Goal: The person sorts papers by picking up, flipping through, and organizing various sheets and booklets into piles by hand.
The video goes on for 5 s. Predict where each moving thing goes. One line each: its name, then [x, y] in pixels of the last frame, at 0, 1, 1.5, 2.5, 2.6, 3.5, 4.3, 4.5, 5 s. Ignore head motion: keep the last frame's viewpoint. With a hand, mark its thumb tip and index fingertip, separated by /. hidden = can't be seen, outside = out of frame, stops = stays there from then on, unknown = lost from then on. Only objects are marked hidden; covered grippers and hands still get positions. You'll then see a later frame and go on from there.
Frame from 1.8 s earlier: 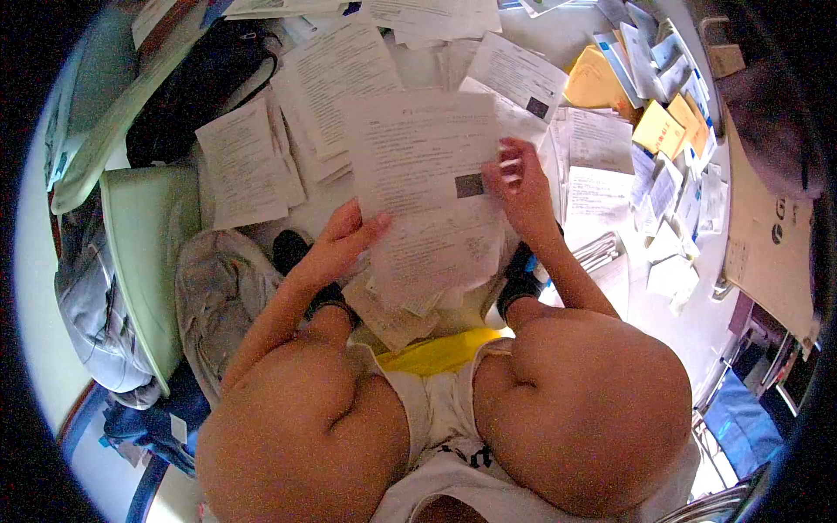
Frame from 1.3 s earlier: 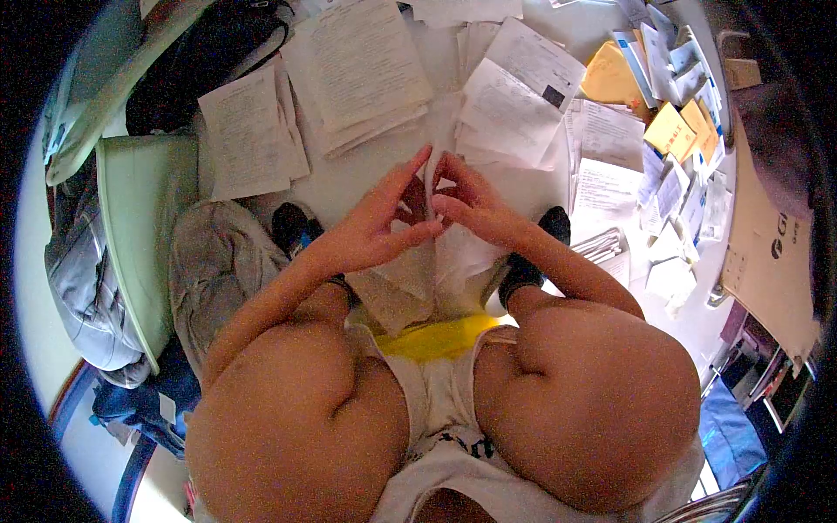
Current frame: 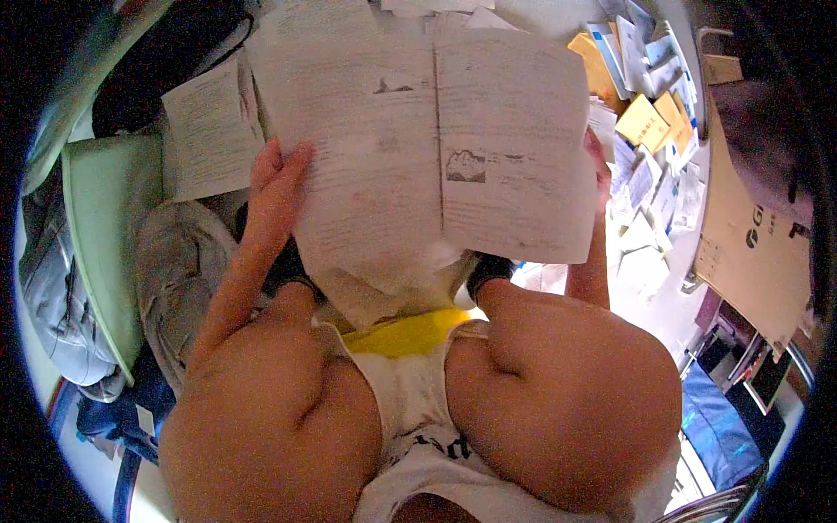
folded test paper with dark picture: [432, 150] [392, 171] [390, 155] [382, 165] [389, 159] [407, 156] [406, 155] [398, 118] [465, 112]
left hand: [307, 149]/[310, 135] [357, 169]/[376, 141] [331, 157]/[325, 122] [357, 173]/[371, 182] [368, 174]/[371, 189] [372, 182]/[372, 191] [362, 182]/[364, 175] [371, 178]/[372, 171] [368, 170]/[366, 149]
right hand: [596, 136]/[578, 112] [430, 143]/[434, 149] [458, 128]/[456, 137] [392, 190]/[408, 169] [394, 188]/[404, 159] [419, 192]/[413, 159] [421, 189]/[419, 161] [399, 210]/[387, 175] [506, 102]/[510, 105]

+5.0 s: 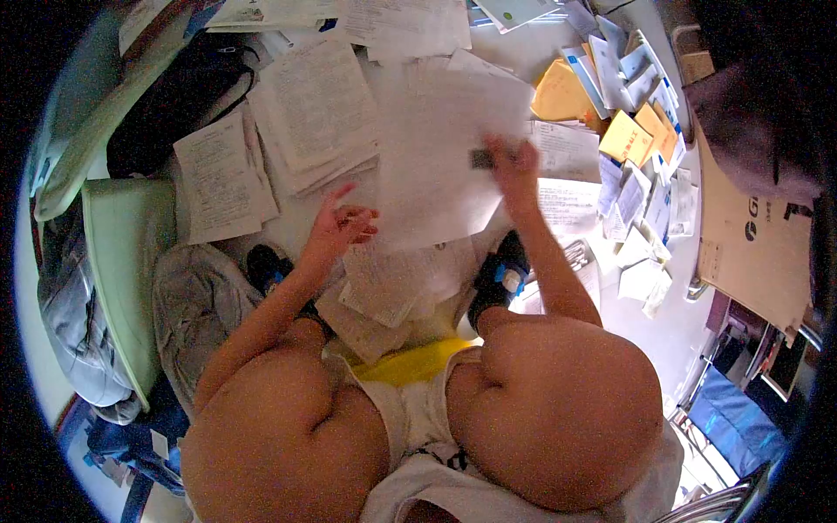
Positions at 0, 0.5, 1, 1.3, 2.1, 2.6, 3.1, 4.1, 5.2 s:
folded test paper with dark picture: [447, 154] [472, 127] [472, 121] [474, 118] [459, 134] [499, 133] [500, 125] [479, 138] [500, 147]
stack of printed test papers: [473, 63] [473, 63] [473, 63] [472, 120] [466, 137] [510, 128] [516, 107] [485, 136] [518, 130]
left hand: [364, 214]/[362, 195] [358, 249]/[354, 221] [362, 211]/[360, 186] [434, 128]/[412, 120] [431, 157]/[404, 151] [478, 137]/[440, 119] [465, 124]/[450, 105] [464, 175]/[467, 167] [465, 141]/[456, 108]
right hand: [483, 142]/[488, 143] [516, 126]/[540, 116] [484, 138]/[521, 119] [485, 137]/[521, 111] [483, 147]/[517, 129] [521, 146]/[526, 130] [517, 135]/[529, 117] [511, 176]/[510, 168] [535, 171]/[543, 157]

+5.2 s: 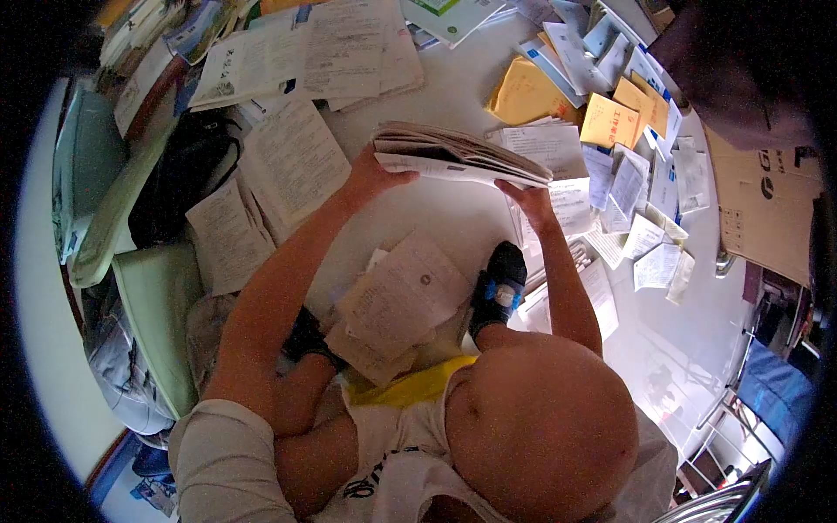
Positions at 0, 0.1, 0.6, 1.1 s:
stack of printed test papers: [458, 152] [457, 154] [464, 153] [463, 172]
left hand: [416, 174]/[404, 143] [416, 168]/[401, 137] [385, 120]/[397, 116] [409, 167]/[395, 139]

